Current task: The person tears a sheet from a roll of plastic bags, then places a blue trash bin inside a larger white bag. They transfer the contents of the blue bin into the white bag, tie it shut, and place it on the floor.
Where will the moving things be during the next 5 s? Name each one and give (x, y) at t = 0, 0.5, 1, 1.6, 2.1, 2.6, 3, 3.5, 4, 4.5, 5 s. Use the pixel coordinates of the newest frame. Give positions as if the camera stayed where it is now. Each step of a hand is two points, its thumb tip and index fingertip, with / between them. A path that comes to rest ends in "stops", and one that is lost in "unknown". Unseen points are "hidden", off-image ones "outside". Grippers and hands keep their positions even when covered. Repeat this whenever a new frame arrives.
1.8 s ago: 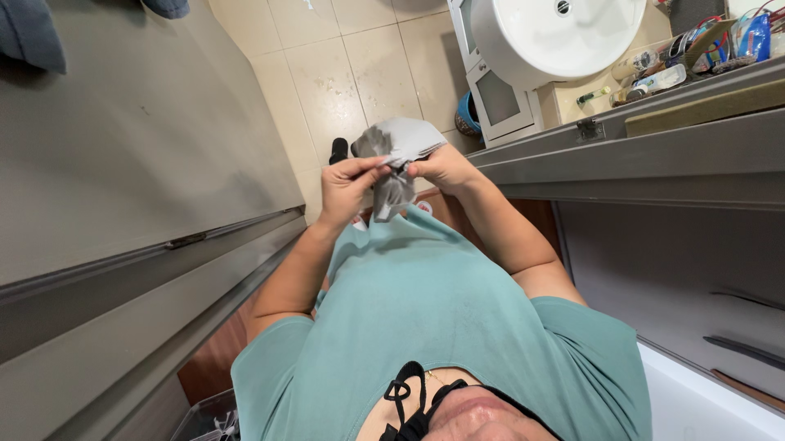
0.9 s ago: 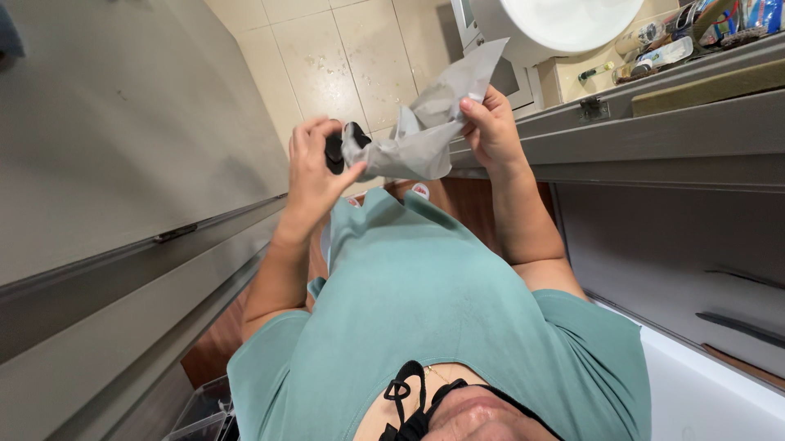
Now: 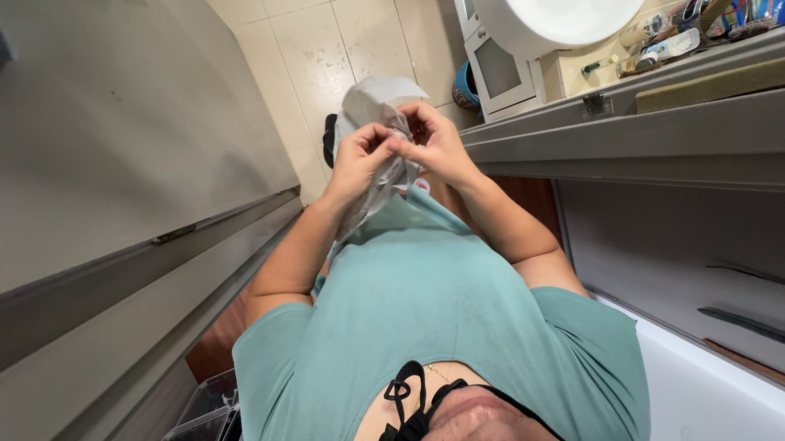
large white plastic bag: (378, 123) (376, 130) (424, 120) (406, 102) (413, 100) (385, 142) (402, 120) (386, 133) (384, 139) (411, 161) (400, 151)
left hand: (395, 140)/(399, 140) (302, 103)/(316, 98) (352, 154)/(352, 151) (269, 132)/(273, 132) (278, 147)/(260, 133) (353, 110)/(358, 79) (326, 91)/(335, 80) (361, 113)/(344, 88) (327, 99)/(331, 83) (415, 161)/(360, 88) (351, 138)/(355, 106)
right hand: (396, 139)/(397, 120) (459, 106)/(444, 99) (472, 77)/(497, 48) (536, 71)/(546, 26) (544, 77)/(582, 25) (465, 156)/(443, 148) (504, 82)/(515, 59) (438, 108)/(442, 93) (430, 118)/(476, 48) (426, 103)/(418, 105) (414, 129)/(407, 120)

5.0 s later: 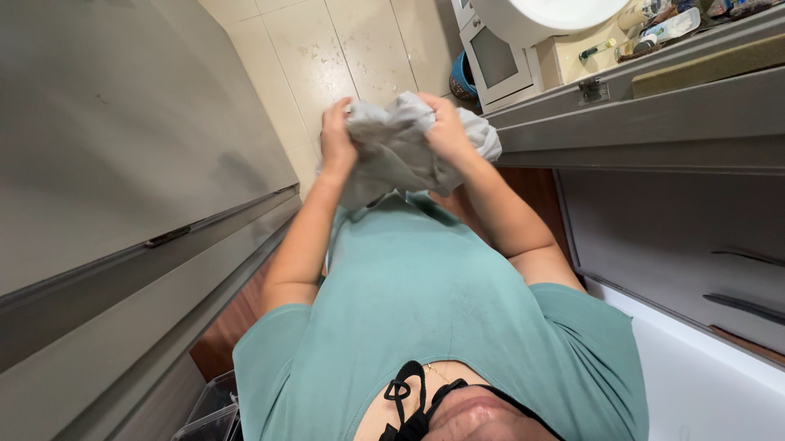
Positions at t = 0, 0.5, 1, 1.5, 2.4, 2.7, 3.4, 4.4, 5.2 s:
large white plastic bag: (395, 145) (385, 137) (389, 115) (392, 129) (388, 112) (373, 114) (394, 163) (414, 139) (426, 148)
left hand: (346, 133)/(348, 100) (258, 132)/(259, 118) (299, 110)/(296, 101) (379, 104)/(392, 93) (400, 146)/(402, 124) (322, 142)/(322, 114) (374, 183)/(382, 145) (272, 142)/(282, 139) (317, 192)/(331, 155)
right hand: (408, 121)/(401, 113) (501, 112)/(492, 112) (457, 112)/(484, 84) (386, 157)/(383, 152) (397, 123)/(402, 93) (446, 121)/(441, 110) (411, 145)/(405, 125) (577, 86)/(539, 72) (570, 89)/(548, 74)

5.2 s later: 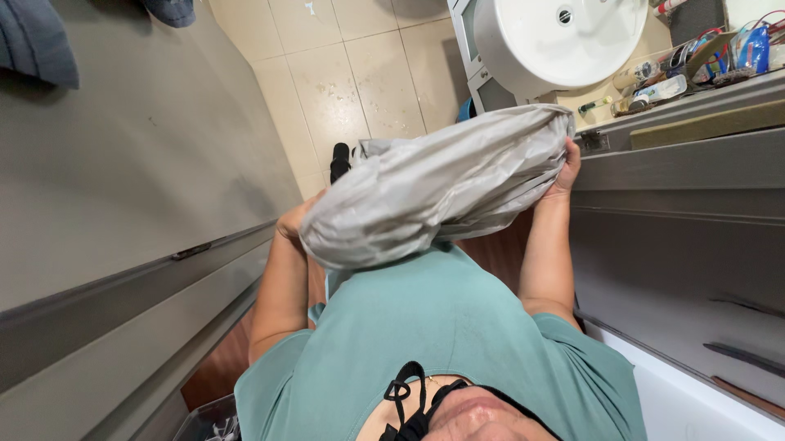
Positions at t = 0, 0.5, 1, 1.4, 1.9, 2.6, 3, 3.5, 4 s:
large white plastic bag: (435, 184) (416, 162) (393, 158) (433, 138) (391, 130) (371, 160) (352, 174) (366, 132) (363, 84)
left hand: (332, 218)/(347, 184) (284, 175)/(294, 168) (313, 171)/(290, 135) (307, 146)/(302, 131) (300, 142)/(298, 124) (271, 148)/(258, 132) (266, 153)/(255, 129) (341, 106)/(329, 90) (319, 60)/(307, 35)
right hand: (570, 139)/(549, 124) (535, 152)/(530, 140) (483, 163)/(491, 115) (497, 151)/(501, 123) (514, 129)/(508, 93) (486, 139)/(487, 120) (459, 196)/(466, 180) (446, 206)/(450, 195) (457, 200)/(459, 192)

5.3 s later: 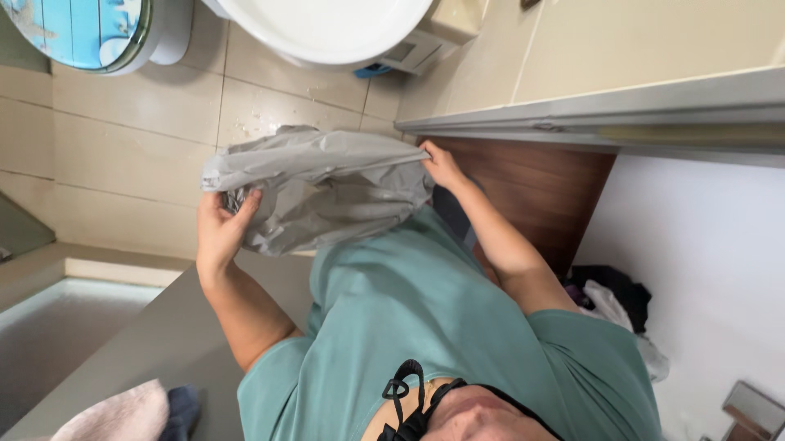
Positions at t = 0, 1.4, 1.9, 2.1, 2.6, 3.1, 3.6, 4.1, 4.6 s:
large white plastic bag: (321, 186) (345, 181) (327, 164) (330, 171) (312, 186) (302, 186) (299, 195) (285, 185) (271, 171)
left hand: (257, 193)/(240, 167) (294, 191)/(290, 171) (308, 201)/(279, 158) (327, 239)/(330, 177) (286, 199)/(294, 185) (286, 214)/(288, 188) (268, 221)/(279, 213) (251, 196)/(264, 189) (234, 188)/(246, 177)
right hand: (420, 156)/(421, 152) (400, 175)/(399, 172) (382, 192)/(376, 186) (355, 223)/(350, 221) (363, 202)/(385, 163) (364, 206)/(357, 190) (358, 211)/(364, 170) (395, 186)/(401, 168) (408, 168)/(409, 158)

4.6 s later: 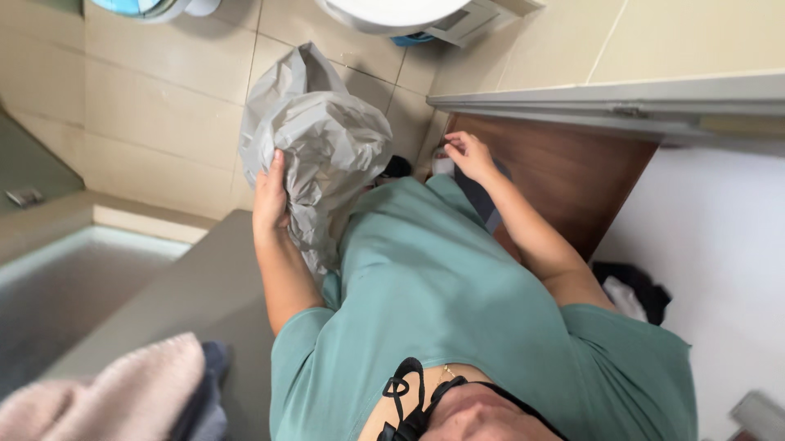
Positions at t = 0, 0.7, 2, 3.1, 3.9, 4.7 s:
large white plastic bag: (313, 141) (363, 215) (441, 258) (455, 259) (469, 260) (502, 282)
small dark patterned trash bin: (412, 39) (412, 39) (395, 43) (390, 138) (400, 169) (400, 169)
blue bin liner with rubbish: (412, 39) (412, 39) (398, 33) (389, 136) (404, 179) (404, 179)
left hand: (276, 155)/(286, 145) (368, 284)/(368, 261) (472, 331)/(469, 313) (480, 322)/(475, 303) (496, 300)/(486, 281) (574, 400)/(572, 405)
right hand: (446, 150)/(448, 139) (442, 140)/(437, 145) (415, 20)/(401, 40) (414, 140)/(416, 143) (503, 277)/(457, 271) (476, 266)/(453, 285)

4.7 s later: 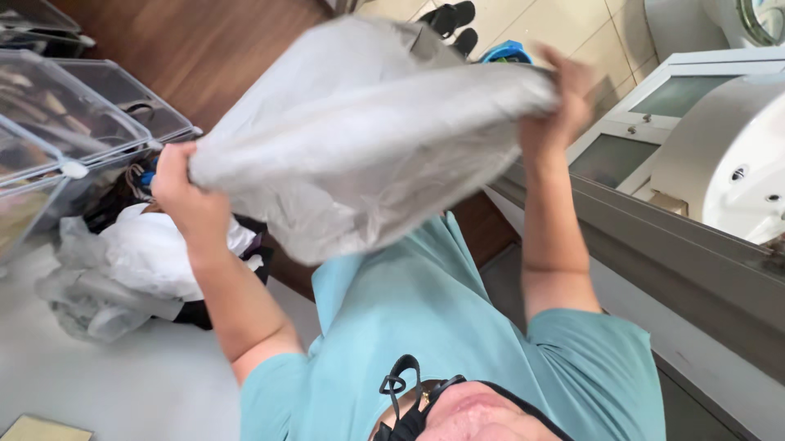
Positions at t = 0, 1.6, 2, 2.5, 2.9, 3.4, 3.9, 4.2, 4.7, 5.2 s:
large white plastic bag: (368, 135) (299, 101) (302, 74) (318, 66) (320, 73) stops
blue bin liner with rubbish: (505, 54) (505, 54) (505, 54) (505, 54) (505, 54) (508, 84) (513, 81) (523, 79) (533, 66) (521, 76)
left hand: (215, 166)/(205, 158) (259, 106)/(224, 63) (296, 95)/(266, 55) (323, 83)/(320, 58) (424, 98)/(425, 89) (463, 92)/(452, 97) (449, 99)/(448, 98) (472, 105)/(468, 99) (484, 122)/(486, 121) (484, 126)/(490, 119)

